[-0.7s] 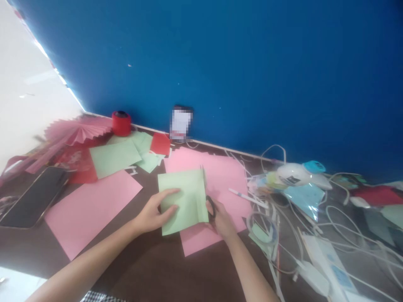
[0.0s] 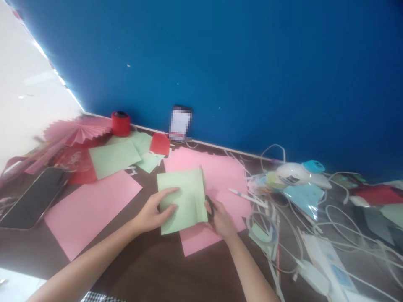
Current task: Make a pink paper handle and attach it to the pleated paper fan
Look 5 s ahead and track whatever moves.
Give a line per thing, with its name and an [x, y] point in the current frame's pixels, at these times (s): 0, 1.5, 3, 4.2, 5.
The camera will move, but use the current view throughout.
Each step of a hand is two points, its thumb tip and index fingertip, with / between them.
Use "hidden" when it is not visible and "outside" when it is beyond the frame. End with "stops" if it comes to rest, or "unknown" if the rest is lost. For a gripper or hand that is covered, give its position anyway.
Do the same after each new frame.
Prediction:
light green paper sheet with folded edge: [182, 200] [170, 188] [162, 179] [179, 195] [179, 218]
black-handled scissors: [207, 199] [224, 194] [206, 203] [223, 192] [223, 192]
left hand: [173, 205]/[177, 190] [167, 189]/[166, 179] [160, 183]/[157, 172] [171, 196]/[173, 187] [178, 191]/[181, 182]
right hand: [202, 200]/[197, 198] [226, 192]/[214, 197] [206, 205]/[202, 212] [201, 206]/[194, 209] [195, 210]/[193, 213]

